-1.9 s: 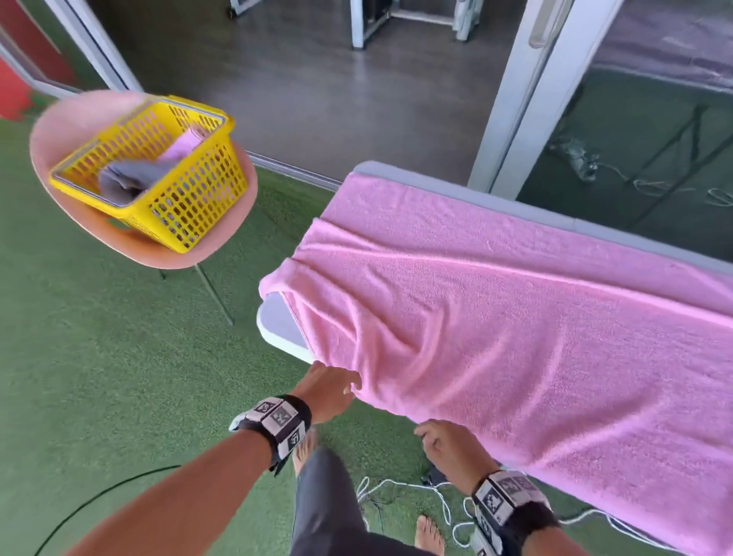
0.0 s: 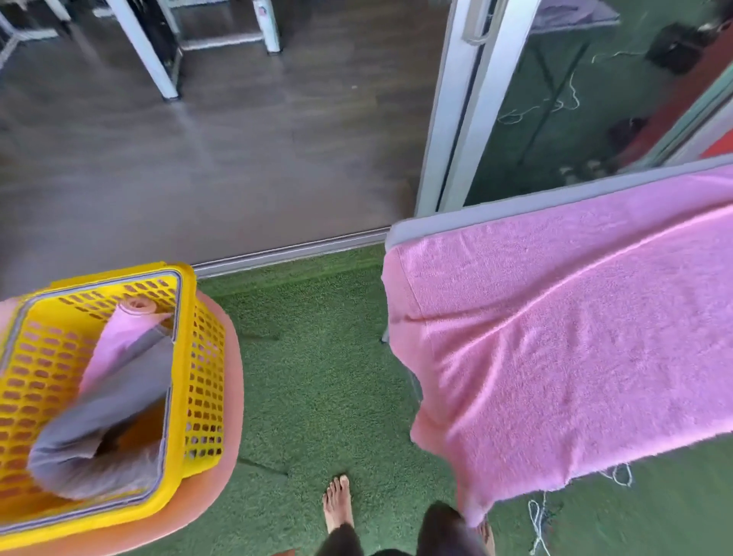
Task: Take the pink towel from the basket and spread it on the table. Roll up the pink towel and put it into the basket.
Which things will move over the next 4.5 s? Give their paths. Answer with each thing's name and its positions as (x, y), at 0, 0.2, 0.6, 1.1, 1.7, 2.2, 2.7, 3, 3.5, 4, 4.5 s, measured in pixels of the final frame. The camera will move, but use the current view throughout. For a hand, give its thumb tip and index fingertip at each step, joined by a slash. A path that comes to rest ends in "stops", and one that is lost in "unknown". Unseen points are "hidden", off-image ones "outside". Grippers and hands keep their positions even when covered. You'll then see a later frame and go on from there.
large pink towel: (619, 315) (619, 315) (619, 315) (664, 288) (655, 303) (639, 310) (637, 295) stops

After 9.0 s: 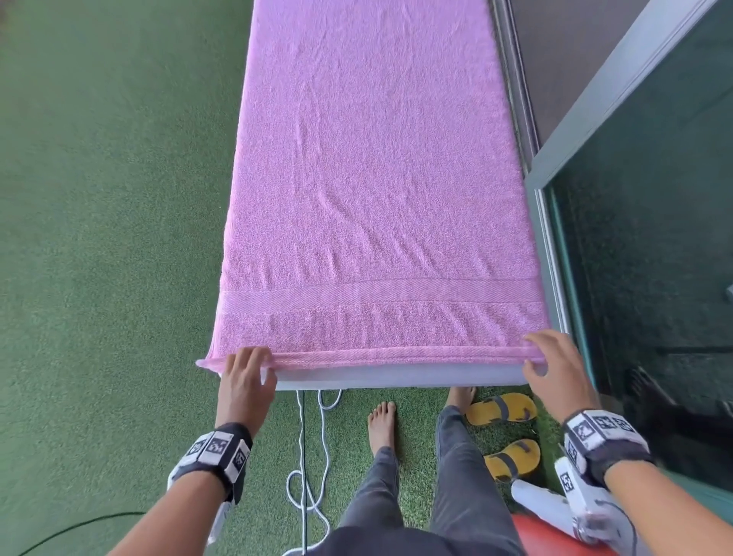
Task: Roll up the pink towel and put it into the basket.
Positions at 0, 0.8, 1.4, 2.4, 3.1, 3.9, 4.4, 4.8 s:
large pink towel: (378, 155) (372, 159) (374, 151) (371, 144) (370, 144) (371, 141) (369, 140) (363, 185)
left hand: (268, 375)/(271, 363) (255, 345)/(251, 343) (258, 351)/(263, 359) (260, 346)/(259, 344) (258, 345)/(260, 337) (255, 338)/(263, 325) (268, 351)/(278, 344) (263, 373)/(269, 362)
right hand: (529, 368)/(522, 347) (534, 346)/(539, 339) (536, 349)/(531, 358) (528, 337)/(525, 329) (521, 339)/(514, 334) (520, 340)/(511, 331) (511, 339)/(498, 322) (516, 368)/(510, 357)

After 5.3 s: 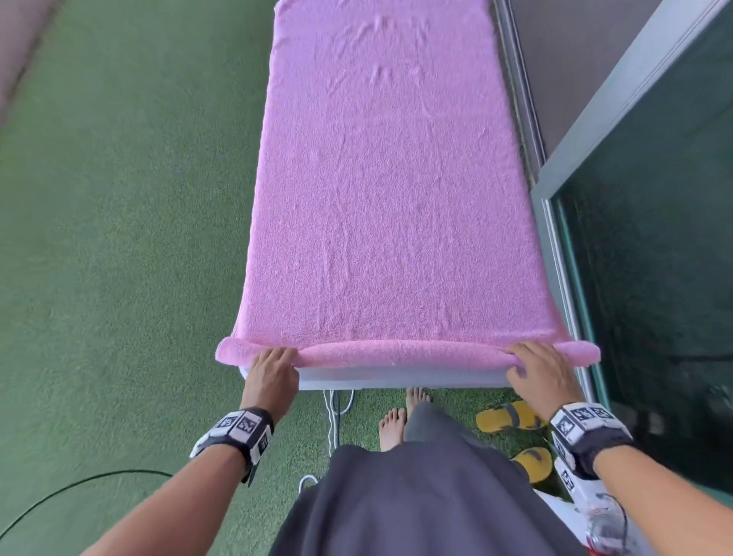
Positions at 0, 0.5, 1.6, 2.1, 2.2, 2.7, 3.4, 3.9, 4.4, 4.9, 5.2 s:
large pink towel: (395, 189) (390, 186) (397, 203) (394, 202) (392, 197) (395, 202) (395, 212) (393, 218) (394, 224) (396, 234) (395, 225)
left hand: (287, 371)/(296, 366) (282, 350)/(292, 344) (279, 360)/(296, 355) (302, 375)/(305, 360) (296, 341)/(300, 336) (290, 340)/(299, 328) (314, 377)/(309, 347) (305, 380)/(305, 358) (301, 371)/(301, 356) (300, 367)/(297, 353) (312, 370)/(301, 340)
right hand: (516, 369)/(505, 356) (516, 342)/(510, 333) (524, 357)/(508, 334) (506, 356)/(497, 338) (508, 329)/(497, 319) (511, 329)/(502, 323) (505, 363)/(496, 331) (511, 355)/(499, 329) (520, 348)/(511, 332) (516, 350)/(508, 333) (502, 353)/(498, 319)

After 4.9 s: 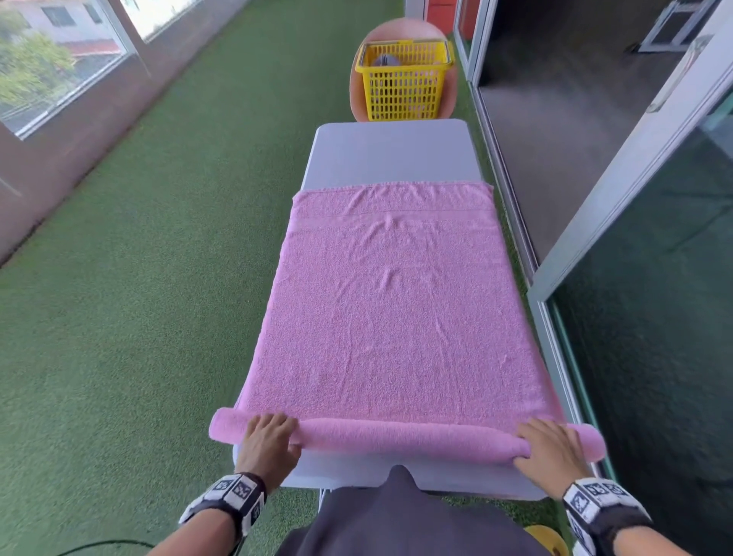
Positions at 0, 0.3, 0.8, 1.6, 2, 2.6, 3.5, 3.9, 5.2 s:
large pink towel: (399, 328) (398, 319) (399, 323) (399, 339) (398, 355) (399, 346) (403, 362) (401, 377) (411, 390)
left hand: (295, 459)/(294, 442) (307, 463)/(299, 428) (309, 450)/(298, 402) (294, 403)/(297, 377) (301, 426)/(301, 424) (305, 408)/(294, 379) (295, 389)/(292, 363) (285, 391)/(292, 369) (308, 383)/(308, 371)
right hand: (517, 455)/(508, 435) (504, 458)/(498, 419) (493, 444)/(490, 407) (503, 405)/(492, 381) (504, 425)/(491, 409) (494, 410)/(498, 375) (497, 389)/(493, 365) (503, 398)/(492, 373) (501, 403)/(490, 386)

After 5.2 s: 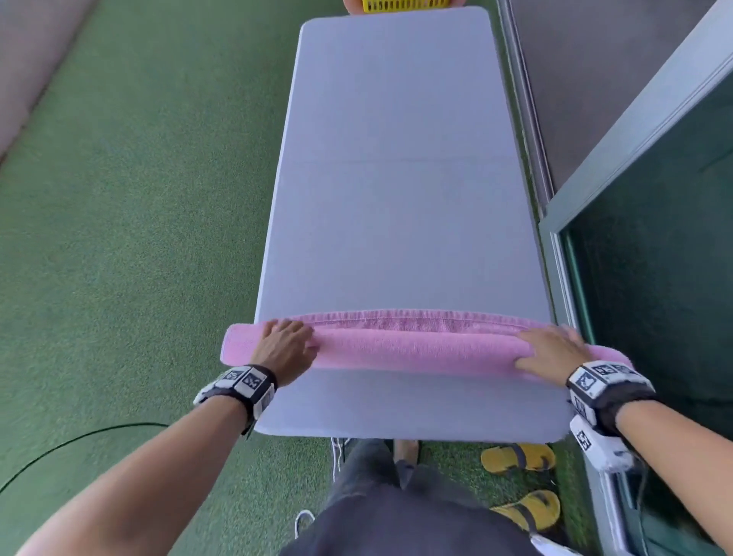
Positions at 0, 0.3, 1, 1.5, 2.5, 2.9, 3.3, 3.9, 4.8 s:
large pink towel: (421, 346) (422, 310) (426, 364) (387, 346) hidden hidden hidden hidden hidden
left hand: (313, 341)/(312, 328) (300, 323)/(298, 295) (418, 400)/(415, 414) (221, 541)/(236, 525) unknown
right hand: (516, 357)/(505, 339) (511, 335)/(517, 301) (421, 355)/(465, 341) (376, 356)/(407, 299) unknown

